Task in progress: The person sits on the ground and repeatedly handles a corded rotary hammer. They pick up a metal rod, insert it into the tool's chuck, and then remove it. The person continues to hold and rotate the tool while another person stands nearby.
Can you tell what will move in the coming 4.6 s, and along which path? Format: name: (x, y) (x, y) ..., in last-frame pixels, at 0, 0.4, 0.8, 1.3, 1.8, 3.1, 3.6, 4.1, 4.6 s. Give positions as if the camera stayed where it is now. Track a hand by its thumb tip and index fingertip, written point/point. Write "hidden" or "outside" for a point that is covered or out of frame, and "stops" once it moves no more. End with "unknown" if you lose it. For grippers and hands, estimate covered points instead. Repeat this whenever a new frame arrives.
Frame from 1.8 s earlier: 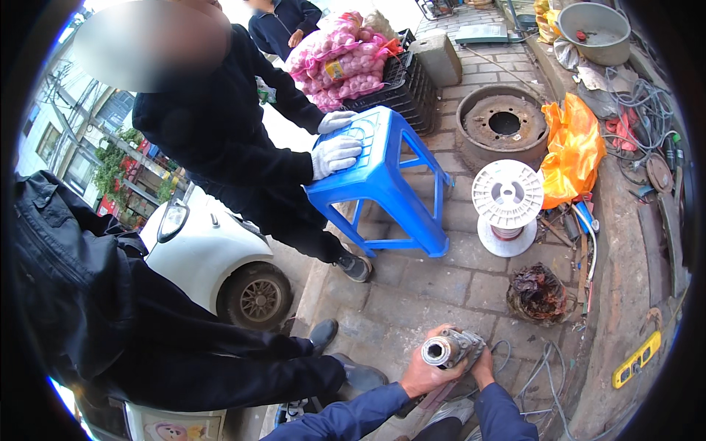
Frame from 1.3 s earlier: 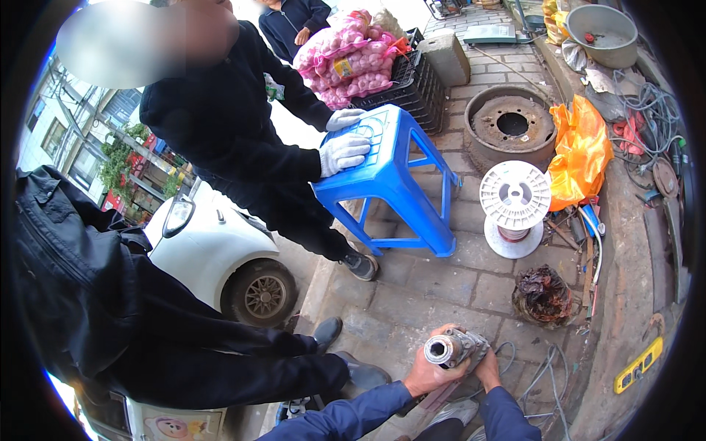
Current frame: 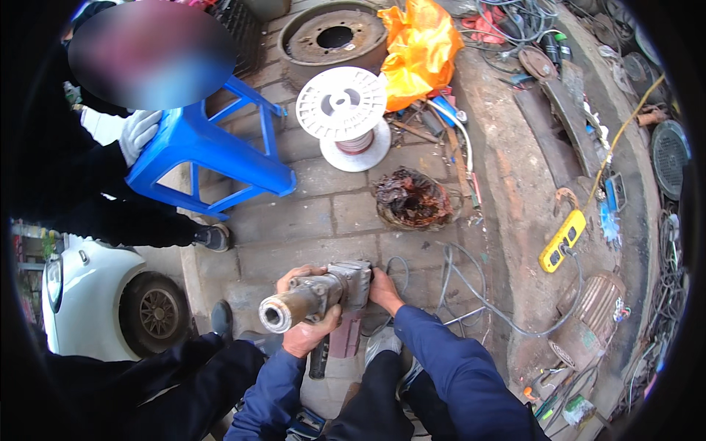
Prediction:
left hand: (341, 309)/(304, 270) (341, 308)/(302, 270) (338, 305)/(298, 268) (336, 304)/(296, 267) (339, 306)/(299, 268) (334, 304)/(294, 268) (334, 305)/(294, 269) (332, 305)/(291, 269) (328, 305)/(290, 271)

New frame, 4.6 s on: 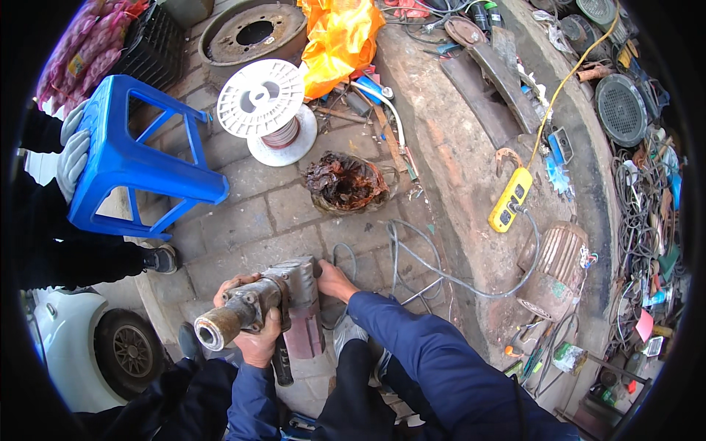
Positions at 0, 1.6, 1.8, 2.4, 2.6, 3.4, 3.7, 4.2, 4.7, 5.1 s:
corded rotary hammer: (276, 291) (275, 292) (275, 292) (276, 292) (276, 293) (277, 294) (277, 294) (300, 289) (307, 291) (319, 292)
left hand: (277, 306)/(233, 280) (278, 308)/(232, 279) (278, 308)/(231, 279) (282, 307)/(235, 280) (282, 307)/(235, 280) (287, 307)/(238, 281) (282, 308)/(239, 281) (304, 305)/(254, 276) (309, 304)/(258, 275) (312, 306)/(262, 277)
right hand: (307, 277)/(317, 268) (306, 277)/(317, 266) (306, 277)/(317, 266) (307, 277)/(317, 266) (307, 277)/(317, 266) (306, 277)/(318, 268) (317, 275)/(321, 269) (316, 272)/(320, 265) (321, 272)/(320, 263) (326, 269)/(320, 267)

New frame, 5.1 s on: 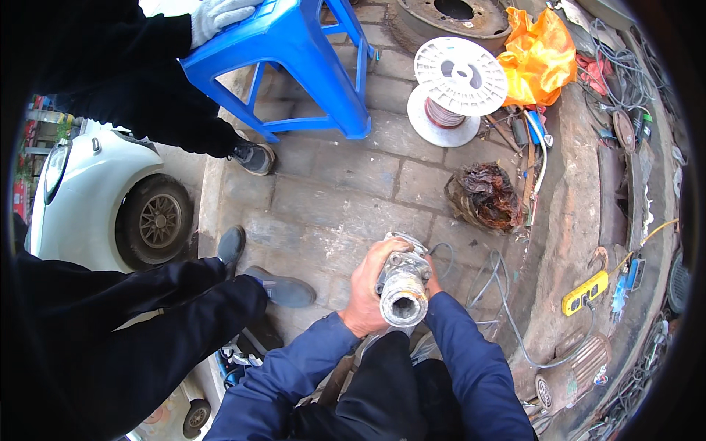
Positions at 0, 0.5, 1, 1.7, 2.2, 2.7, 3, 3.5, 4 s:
corded rotary hammer: (404, 276) (398, 272) (399, 270) (402, 272) (397, 273) (389, 270) (391, 268) (399, 272) (398, 272)

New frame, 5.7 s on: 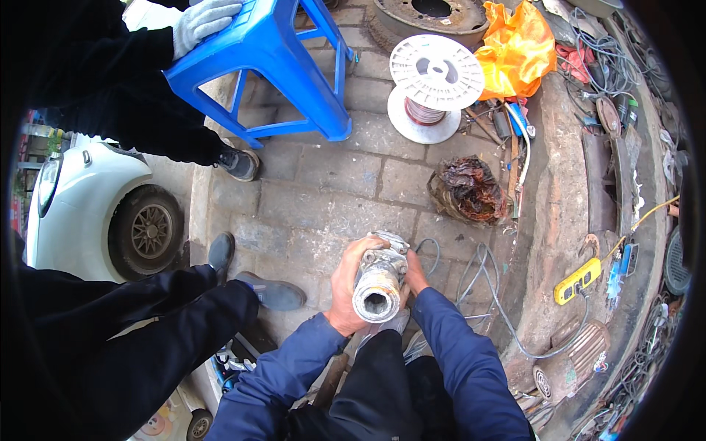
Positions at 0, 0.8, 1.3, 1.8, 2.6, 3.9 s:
corded rotary hammer: (383, 269) (351, 260) (353, 256) (354, 252) (352, 250) (357, 259)
left hand: (403, 289)/(377, 241) (388, 275)/(360, 237) (386, 278)/(350, 232) (382, 273)/(349, 226) (373, 270)/(344, 227) (388, 277)/(355, 236)
right hand: (392, 253)/(390, 246) (378, 253)/(384, 248) (373, 249)/(382, 247) (372, 249)/(381, 247) (373, 249)/(381, 248) (381, 252)/(386, 250)

